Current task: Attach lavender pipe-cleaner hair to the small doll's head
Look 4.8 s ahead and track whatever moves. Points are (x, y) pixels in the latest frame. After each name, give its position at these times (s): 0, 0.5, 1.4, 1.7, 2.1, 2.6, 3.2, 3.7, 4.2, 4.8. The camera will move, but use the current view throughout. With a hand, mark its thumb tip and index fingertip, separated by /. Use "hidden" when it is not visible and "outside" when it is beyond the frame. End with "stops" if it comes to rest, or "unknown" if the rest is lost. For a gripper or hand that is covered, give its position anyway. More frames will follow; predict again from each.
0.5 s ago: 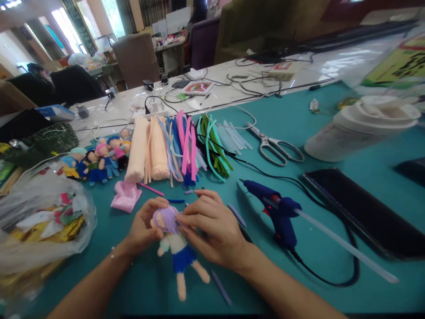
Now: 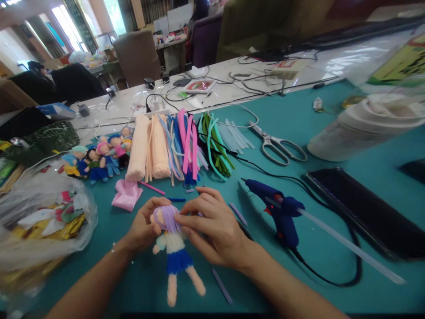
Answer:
small doll with lavender hair and blue skirt: (173, 244) (174, 244) (174, 252) (174, 251) (175, 250) (176, 235) (182, 231) (177, 236) stops
short lavender pipe-cleaner piece: (173, 216) (175, 218) (176, 225) (175, 224) (177, 224) (180, 213) (181, 204) (176, 214) (176, 218) (175, 219)
left hand: (158, 230)/(166, 206) (162, 231)/(169, 208) (163, 240)/(171, 214) (160, 238)/(169, 213) (166, 239)/(171, 214) (164, 226)/(167, 202) (174, 230)/(175, 203) (174, 233)/(167, 214) (176, 236)/(171, 218) (175, 234)/(174, 221)
right hand: (186, 221)/(174, 222) (182, 219)/(178, 223) (180, 227)/(175, 221) (180, 227)/(175, 217) (184, 228)/(177, 219) (186, 216)/(180, 213) (193, 203)/(183, 206) (194, 213)/(184, 219) (194, 216)/(183, 223) (192, 216)/(180, 221)

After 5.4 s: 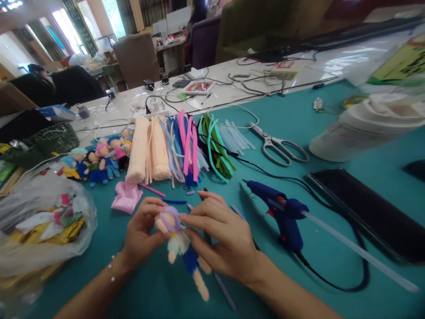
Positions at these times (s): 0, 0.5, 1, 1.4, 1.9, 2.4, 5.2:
small doll with lavender hair and blue skirt: (181, 244) (180, 244) (179, 243) (179, 244) (179, 253) (179, 256) (153, 219)
short lavender pipe-cleaner piece: (175, 217) (175, 218) (174, 217) (176, 217) (177, 225) (177, 228) hidden
left hand: (171, 232)/(164, 212) (170, 230)/(162, 211) (170, 228)/(161, 211) (171, 231)/(164, 211) (174, 240)/(171, 217) (176, 241)/(174, 220) (148, 199)/(151, 188)
right hand: (190, 221)/(179, 220) (185, 222)/(181, 228) (184, 224)/(176, 227) (185, 224)/(177, 230) (181, 225)/(177, 220) (182, 228)/(177, 223) (214, 205)/(218, 193)

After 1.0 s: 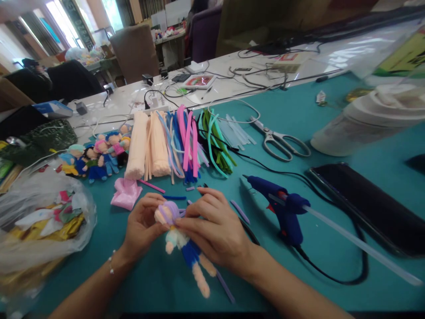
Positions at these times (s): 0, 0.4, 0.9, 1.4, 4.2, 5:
small doll with lavender hair and blue skirt: (179, 238) (179, 239) (180, 248) (180, 251) (153, 215) (169, 225)
short lavender pipe-cleaner piece: (175, 213) (176, 213) (177, 221) (177, 223) hidden hidden
left hand: (170, 224)/(161, 207) (171, 226)/(164, 207) (174, 235)/(172, 213) (177, 236)/(175, 216) (148, 195)/(151, 184) (165, 214)/(162, 199)
right hand: (184, 220)/(176, 223) (185, 220)/(177, 226) (182, 221)/(177, 216) (182, 224)/(178, 218) (215, 201)/(218, 189) (179, 200)/(180, 210)

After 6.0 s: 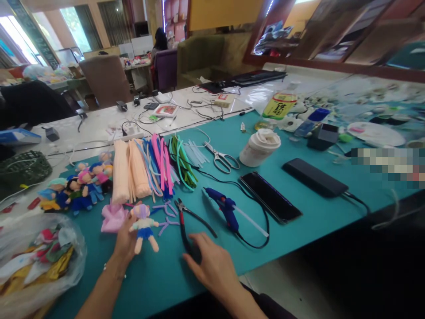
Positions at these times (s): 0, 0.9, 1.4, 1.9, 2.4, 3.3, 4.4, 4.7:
small doll with lavender hair and blue skirt: (143, 224) (155, 226) (158, 229) (157, 228) stops
blue hot glue gun: (224, 205) (224, 205) (231, 212) (196, 264) (194, 262) stops
left hand: (137, 211)/(140, 203) (145, 222)/(145, 201) (149, 227)/(147, 214) (151, 236)/(150, 226) (151, 237)/(150, 226) (151, 237)/(151, 226) (150, 235)/(148, 224) (150, 234)/(146, 222)
right hand: (193, 249)/(189, 239) (232, 219)/(240, 214) (218, 214)/(221, 211) (187, 261)/(185, 264) (183, 257)/(188, 269) (183, 257)/(191, 270) (183, 255)/(190, 266) (183, 256)/(190, 265)

